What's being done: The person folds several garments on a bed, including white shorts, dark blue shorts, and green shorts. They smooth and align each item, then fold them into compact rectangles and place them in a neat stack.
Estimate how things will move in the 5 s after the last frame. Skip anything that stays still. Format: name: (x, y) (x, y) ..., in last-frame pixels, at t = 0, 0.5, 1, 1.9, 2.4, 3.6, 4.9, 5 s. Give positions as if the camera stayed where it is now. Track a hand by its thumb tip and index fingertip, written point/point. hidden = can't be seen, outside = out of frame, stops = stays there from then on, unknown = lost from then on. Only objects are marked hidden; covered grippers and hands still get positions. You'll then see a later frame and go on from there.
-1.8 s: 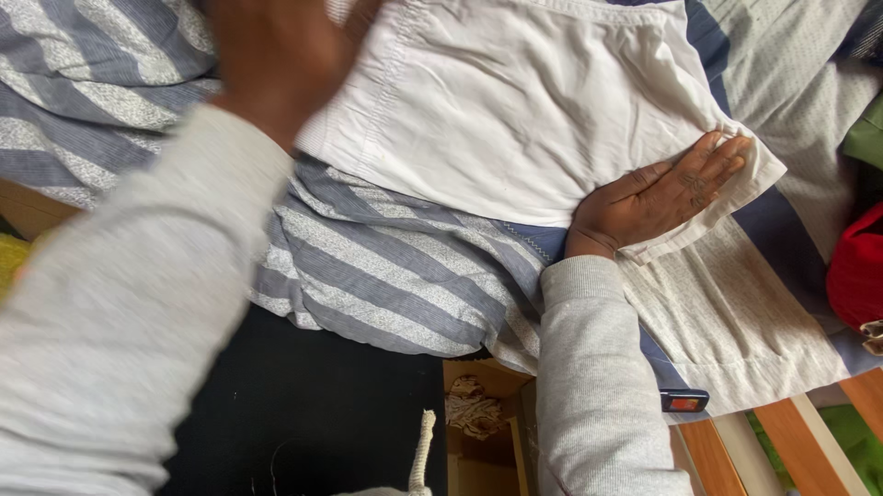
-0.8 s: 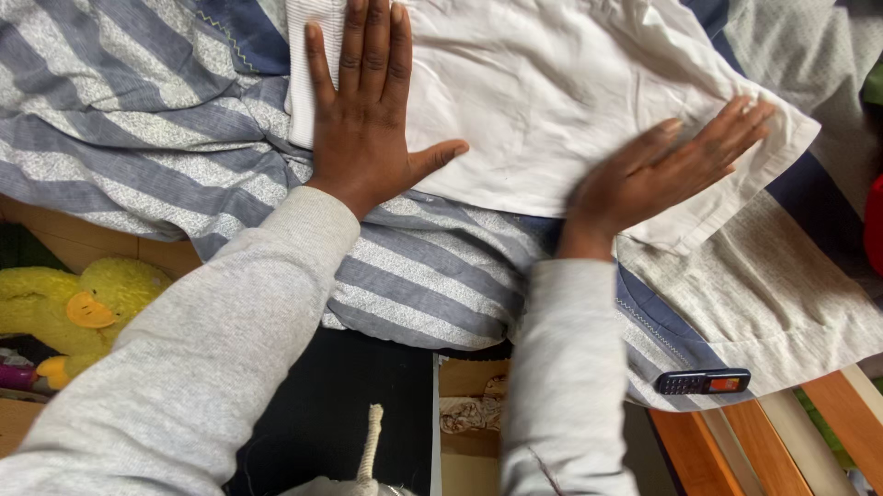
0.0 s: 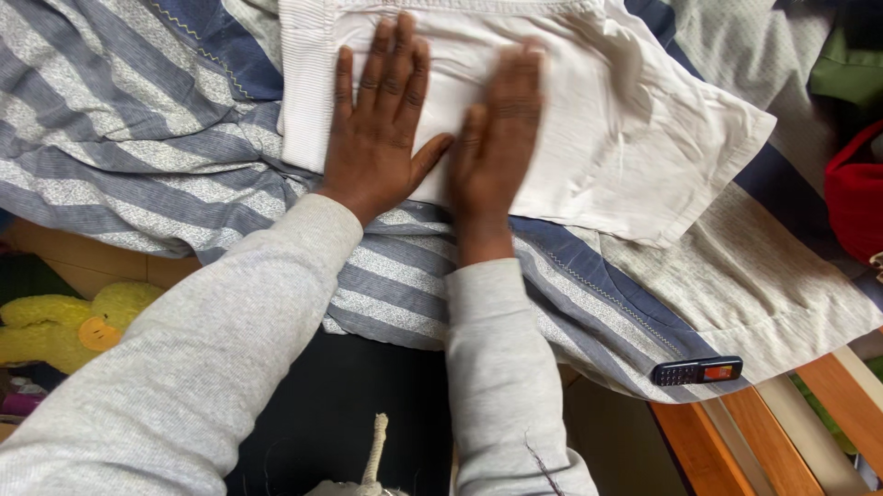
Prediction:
left hand: (449, 133)/(418, 34) (454, 107)/(431, 19) (548, 97)/(567, 2) (512, 140)/outside (528, 137)/outside (355, 126)/(325, 48) (496, 141)/outside (499, 141)/outside
right hand: (475, 109)/(501, 57) (652, 101)/(700, 61) (642, 91)/(690, 42) (695, 120)/(745, 80) (604, 85)/(654, 38) (384, 107)/(429, 58) (717, 64)/(778, 10) (658, 68)/(714, 17)

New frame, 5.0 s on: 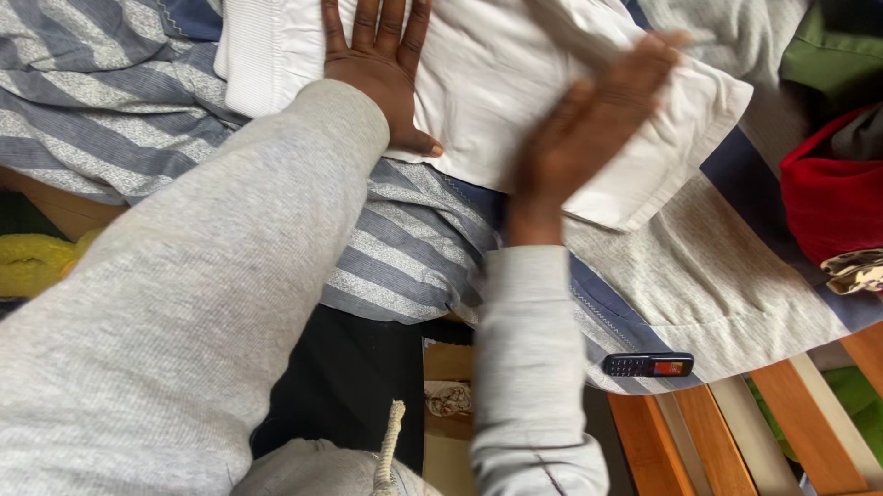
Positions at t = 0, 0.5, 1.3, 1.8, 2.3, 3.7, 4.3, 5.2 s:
white shorts: (483, 83) (483, 83) (448, 79) (443, 90) (511, 113) (541, 97) (563, 97) (561, 97)
left hand: (437, 150)/outside (447, 151)/outside (259, 84)/(145, 9) (255, 87)/(211, 34) (361, 175)/(333, 102) (476, 105)/(455, 9) (503, 136)/(496, 36) (475, 87)/(504, 33)
right hand: (577, 91)/(634, 42) (665, 100)/(712, 47) (354, 57)/outside (342, 51)/outside (459, 76)/(409, 25) (523, 92)/(539, 74) (530, 85)/(547, 70) (522, 56)/(567, 14)

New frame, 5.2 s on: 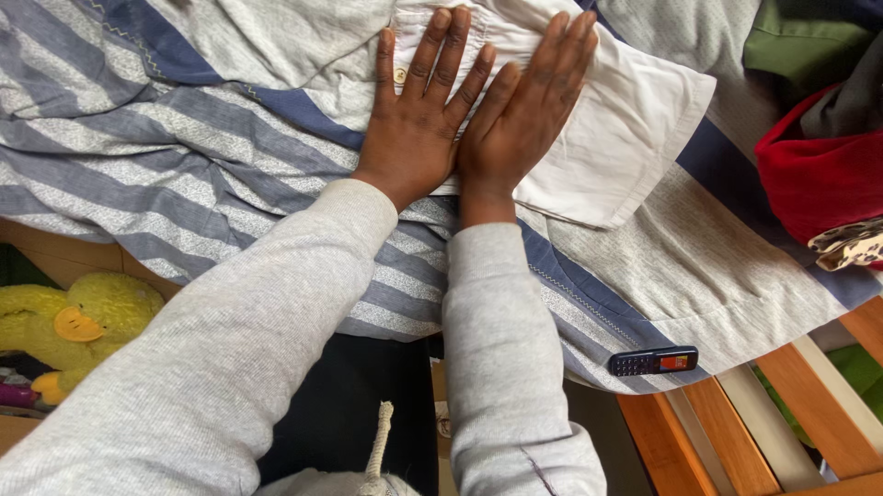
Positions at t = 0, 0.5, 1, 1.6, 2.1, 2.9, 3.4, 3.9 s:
white shorts: (545, 103) (537, 117) (574, 135) (654, 180) (656, 188) (522, 119) (566, 137) (585, 145)
left hand: (460, 99)/(490, 46) (445, 129)/(369, 56) (549, 207)/(527, 137) (601, 188)/(591, 138) (597, 161)/(582, 130) (408, 8)/(409, 1) unknown
right hand: (510, 68)/(552, 24) (528, 100)/(556, 47) (583, 108)/(573, 57) (670, 214)/(666, 180) (695, 243)/(680, 184) (469, 150)/(491, 134) (451, 270)/(468, 212) (676, 273)/(639, 198)

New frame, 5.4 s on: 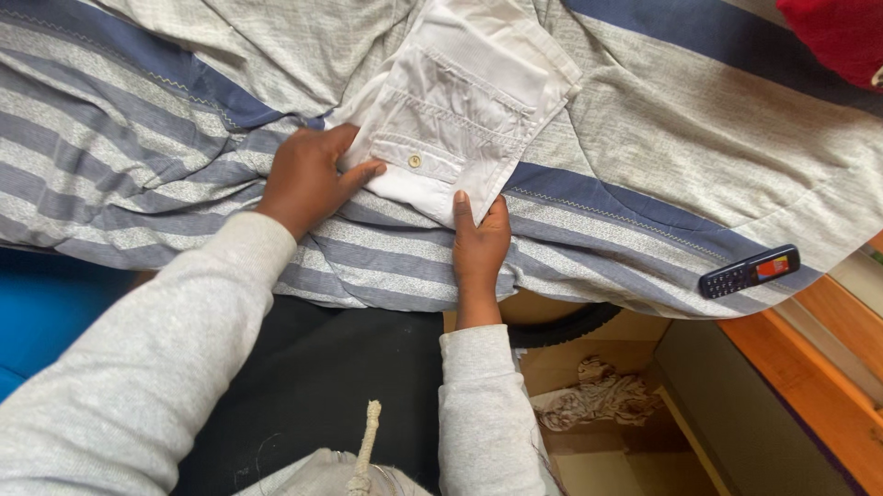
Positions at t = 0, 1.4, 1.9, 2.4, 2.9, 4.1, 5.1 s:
white shorts: (455, 110) (458, 122) (441, 126) (468, 115) (465, 114) (481, 88) (480, 88)
right hand: (461, 193)/(468, 186) (543, 98)/(530, 92) (523, 104)/(515, 104) (541, 106)/(538, 98) (466, 170)/(474, 163) (525, 131)/(547, 120) (407, 138)/(397, 129)

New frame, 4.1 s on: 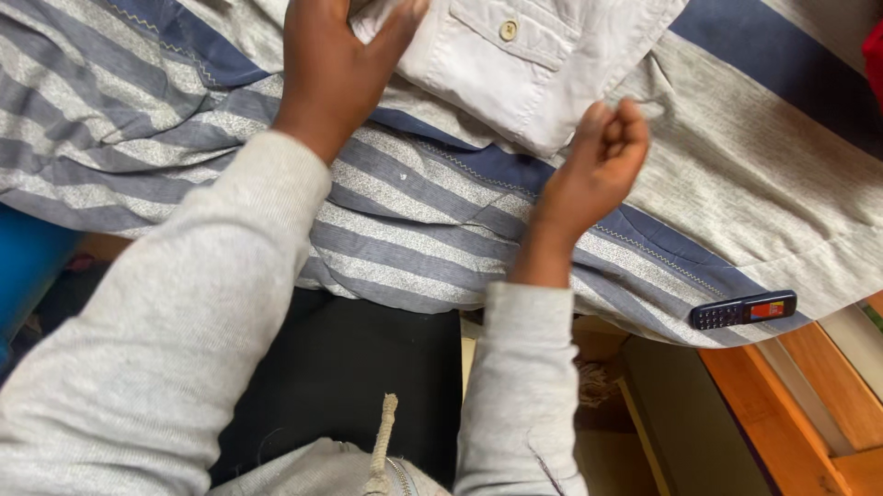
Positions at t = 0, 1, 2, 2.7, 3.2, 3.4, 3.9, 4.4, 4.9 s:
white shorts: (531, 48) (531, 48) outside outside outside outside outside outside (502, 10)
left hand: (427, 18)/outside (445, 118)/(422, 29) (473, 68)/outside (461, 78)/outside (464, 85)/outside (472, 83)/outside (478, 100)/outside (467, 139)/(504, 38) (361, 80)/(387, 48)
right hand: (600, 112)/(622, 102) (469, 102)/(454, 88) outside outside outside outside (502, 100)/(564, 61) (521, 91)/(507, 64) (502, 166)/(530, 134)

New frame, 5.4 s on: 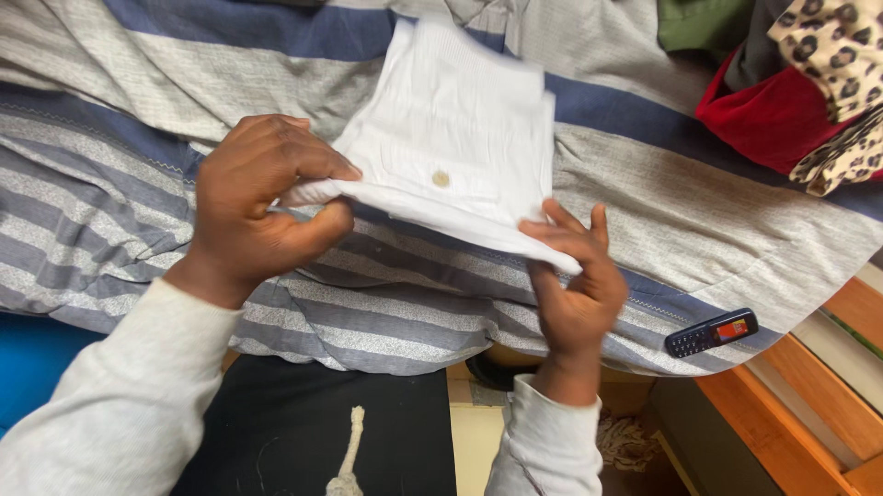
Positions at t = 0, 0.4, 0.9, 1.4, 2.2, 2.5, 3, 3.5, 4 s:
white shorts: (448, 152) (434, 105) (415, 102) (432, 92) (444, 90) (429, 101) (311, 193) outside outside
left hand: (346, 190)/(342, 172) outside (361, 138)/(343, 109) (431, 59)/outside (390, 145)/(340, 75) (362, 146)/(349, 114) (179, 288)/(196, 203) outside outside
right hand: (528, 251)/(538, 249) (564, 76)/(550, 69) (447, 151)/(456, 140) (420, 46)/outside (468, 186)/(503, 159) (448, 175)/(459, 156) (332, 300)/(352, 239) outside outside

